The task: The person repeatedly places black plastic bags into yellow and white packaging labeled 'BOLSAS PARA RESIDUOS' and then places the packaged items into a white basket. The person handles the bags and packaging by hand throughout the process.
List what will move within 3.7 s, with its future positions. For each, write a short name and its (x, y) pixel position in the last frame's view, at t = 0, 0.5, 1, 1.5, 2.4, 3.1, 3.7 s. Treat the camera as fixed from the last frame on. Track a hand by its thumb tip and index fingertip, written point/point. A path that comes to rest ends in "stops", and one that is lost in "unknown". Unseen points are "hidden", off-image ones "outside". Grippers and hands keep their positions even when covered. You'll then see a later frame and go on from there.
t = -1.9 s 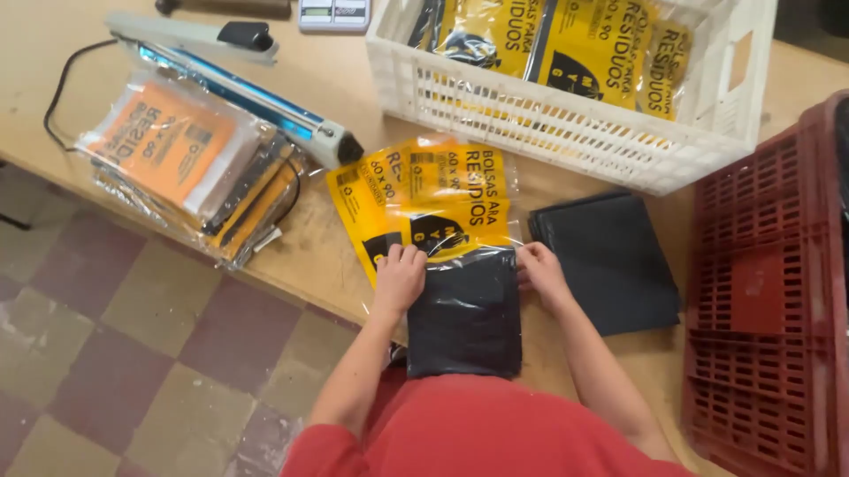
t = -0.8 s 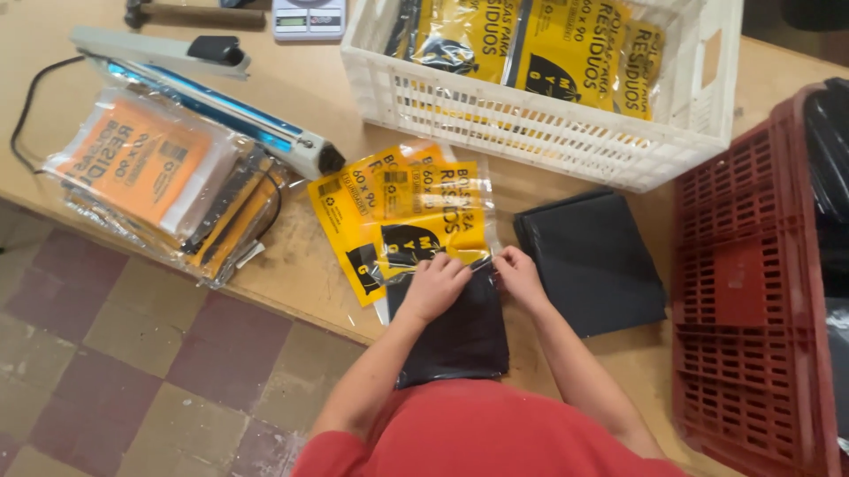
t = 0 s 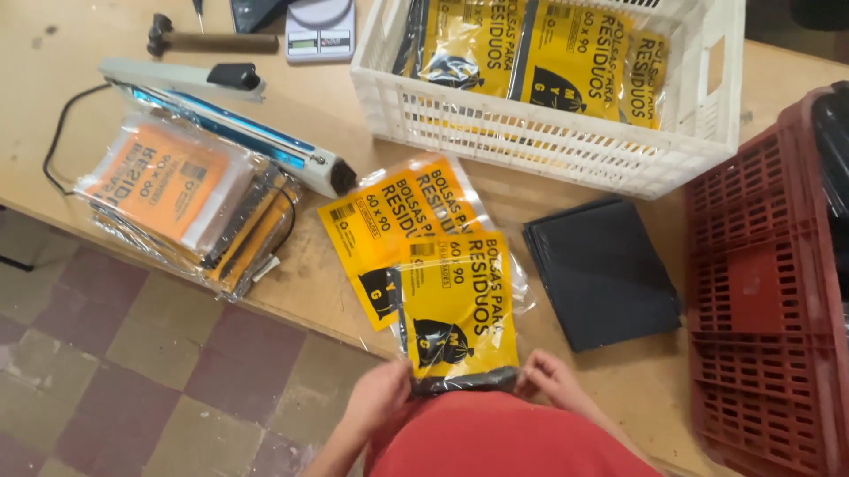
yellow printed packaging sleeve: (458, 309) (520, 266) (497, 157) (475, 54) stops
folded black plastic bags: (462, 380) (524, 298) hidden hidden hidden hidden hidden
yellow printed packaging sleeve: (371, 238) (371, 238) (371, 238) (371, 238) (396, 243) (386, 233) (385, 234)
folded black plastic bags: (604, 273) (604, 273) (604, 273) (614, 263) (536, 303) (497, 337) (461, 341)
left hand: (407, 374)/(407, 379) (470, 268)/(492, 246) unknown
right hand: (526, 367)/(530, 375) (607, 332)/(596, 337) (553, 314)/(571, 286) (562, 298)/(560, 288) (574, 295)/(569, 281) (534, 323)/(531, 317) (497, 315)/(493, 307)

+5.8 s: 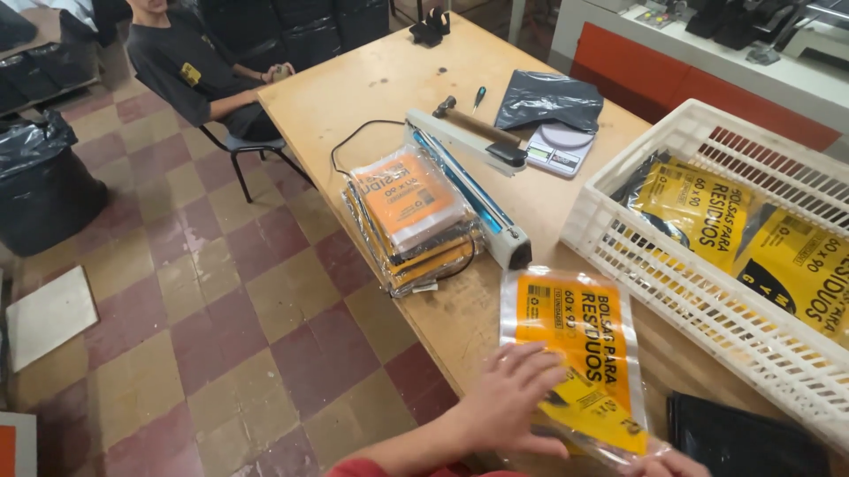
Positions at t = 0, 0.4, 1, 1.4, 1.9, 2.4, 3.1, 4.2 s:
yellow printed packaging sleeve: (590, 404) (644, 429) (809, 156) (702, 219) stops
yellow printed packaging sleeve: (573, 325) (573, 325) (573, 325) (587, 338) (567, 327) (580, 313) (574, 336) (579, 325)
folded black plastic bags: (743, 440) (743, 440) (743, 440) (832, 460) (704, 413) (731, 385) (663, 476) (635, 442)
left hand: (559, 440)/(560, 378) (575, 387)/(600, 388) (740, 159)/(750, 168) (615, 399)/(615, 388) (597, 381)/(590, 383) (604, 354)/(608, 353) (576, 383)/(572, 386) (574, 375)/(575, 373)

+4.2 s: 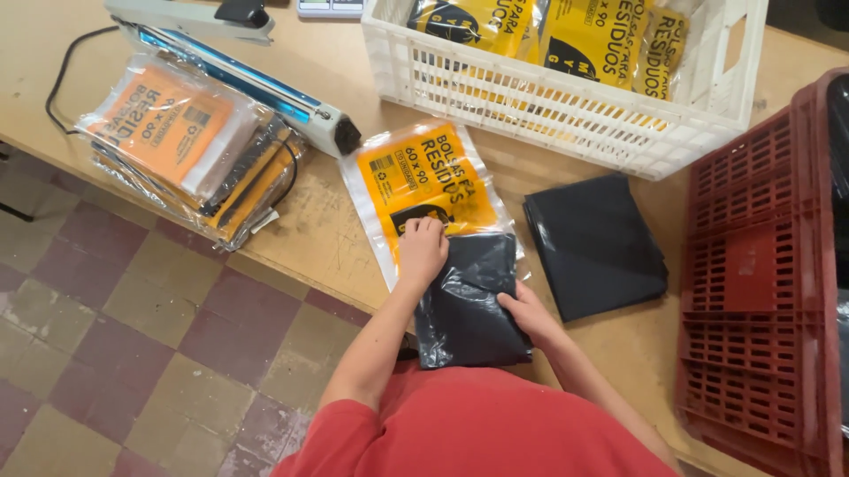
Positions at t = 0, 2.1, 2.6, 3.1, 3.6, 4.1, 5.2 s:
yellow printed packaging sleeve: (427, 188) (462, 269) (518, 261) (493, 204) outside (487, 17) (487, 17)
folded black plastic bags: (471, 302) hidden hidden (530, 225) hidden hidden hidden
folded black plastic bags: (594, 245) (594, 245) (594, 245) (594, 245) (594, 245) (623, 228) (543, 266)
left hand: (442, 237)/(441, 235) (406, 369)/(402, 358) (470, 285)/(480, 256) (446, 185)/(473, 183) outside (531, 199)/(511, 210) (475, 306)/(478, 308)

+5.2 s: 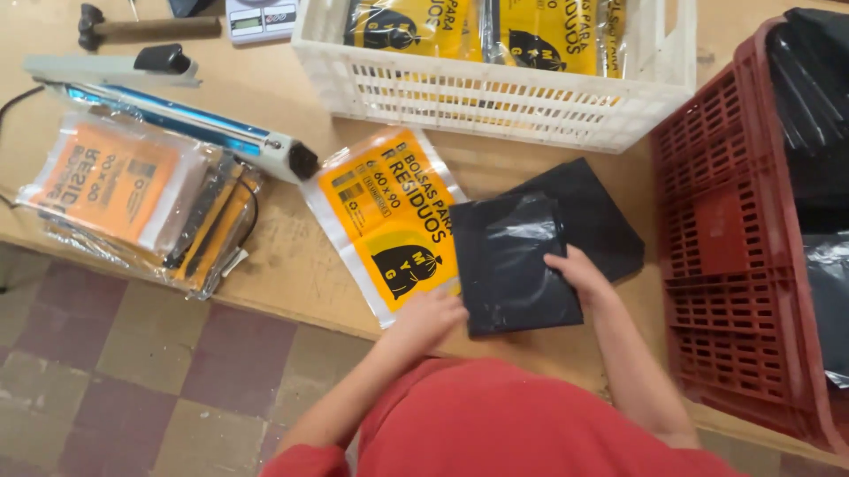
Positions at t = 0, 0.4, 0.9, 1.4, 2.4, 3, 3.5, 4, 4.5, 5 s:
yellow printed packaging sleeve: (391, 223) (396, 218) (393, 213) (397, 209) (395, 208) (397, 219) (414, 291) (487, 263) outside (474, 19)
folded black plastic bags: (515, 265) (530, 280) (513, 318) (511, 320) (451, 324) (429, 316) (441, 353) hidden hidden hidden
left hand: (455, 316)/(458, 317) (436, 283)/(429, 277) (444, 271)/(435, 259) (437, 248)/(436, 252) (434, 265)/(437, 262) (363, 292)/(353, 278) (388, 382)/(384, 378) (428, 295)/(445, 263) outside (495, 269)/(493, 269)
right hand: (539, 258)/(540, 249) (564, 275)/(573, 252) (547, 315)/(549, 301) (543, 321)/(546, 310) (474, 259)/(481, 250) (469, 243)/(466, 254) (494, 329)/(502, 340) (545, 291)/(535, 317) (534, 284)/(544, 258) (542, 276)/(543, 254)

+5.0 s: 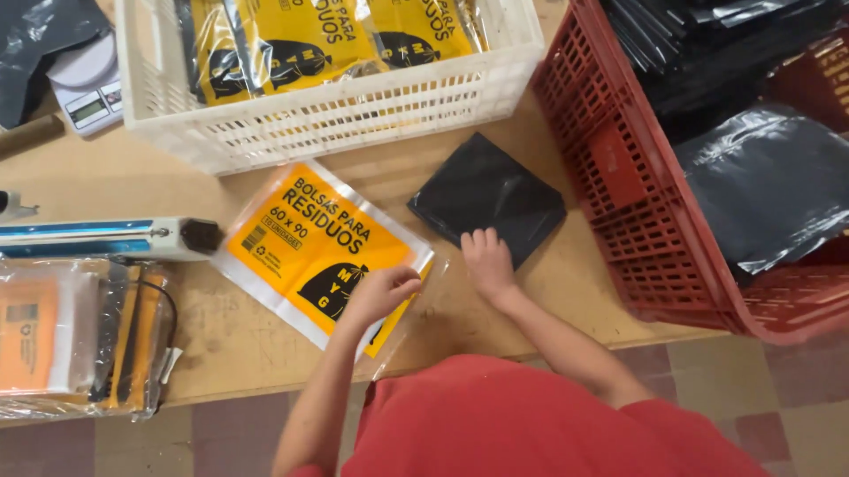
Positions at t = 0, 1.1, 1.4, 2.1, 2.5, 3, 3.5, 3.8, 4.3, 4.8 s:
yellow printed packaging sleeve: (322, 254) (309, 249) (314, 239) (309, 234) (313, 243) (390, 307) (383, 248) outside (263, 30) (263, 30)
folded black plastic bags: (487, 201) (459, 283) (445, 312) (397, 340) (391, 340) (384, 324) (367, 286) (225, 22) hidden hidden
left hand: (420, 280)/(420, 278) (370, 300)/(359, 298) (360, 283)/(361, 285) (354, 282)/(350, 280) (325, 330)/(311, 318) (370, 412)/(368, 409) (319, 275)/(309, 270) (95, 9)/outside (375, 221)/(376, 221) (614, 200)/(620, 183)
right hand: (477, 259)/(469, 239) (493, 258)/(491, 252) (481, 282)/(477, 276) (406, 306)/(397, 291) (395, 250)/(396, 254) (464, 346)/(472, 348) (479, 293)/(462, 306) (523, 265)/(508, 279) (507, 277)/(500, 292) (758, 164)/(744, 157)

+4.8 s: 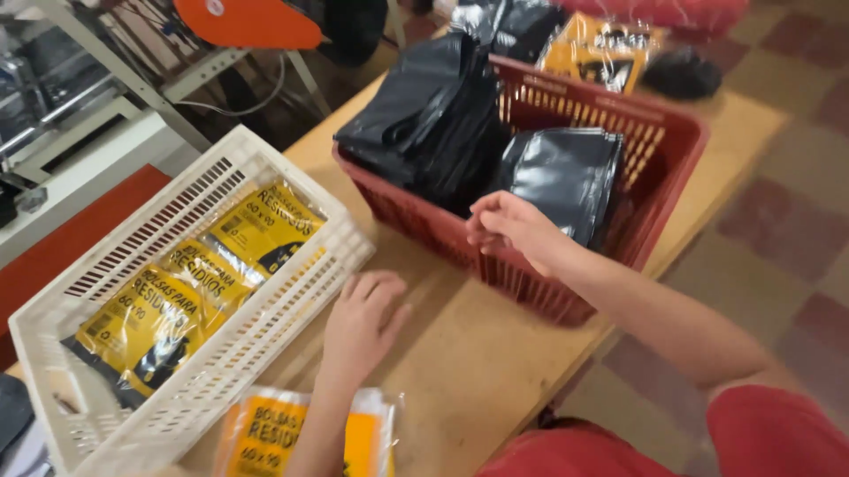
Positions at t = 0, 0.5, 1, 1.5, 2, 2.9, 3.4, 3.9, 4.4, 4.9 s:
stack of folded black bags: (418, 106) (412, 110) (411, 118) (432, 117) (443, 126) (491, 99) (381, 320) (402, 324) (412, 320) (417, 327)
left hand: (408, 305)/(404, 291) (436, 192)/(444, 129) (381, 98)/(359, 108) (392, 94)/(378, 106) (413, 71)/(400, 99) (480, 75)/(425, 40) (325, 375)/(319, 372) (378, 373)/(364, 376) (352, 357)/(326, 366) (368, 318)/(346, 325)
right hand: (479, 217)/(475, 214) (466, 106)/(477, 125) (460, 55)/(479, 28) (418, 143)/(413, 115) (469, 158)/(473, 136) (513, 120)/(504, 115) (397, 293)/(380, 246) (400, 311)/(392, 276) (448, 393)/(410, 371) (448, 399)/(451, 384)

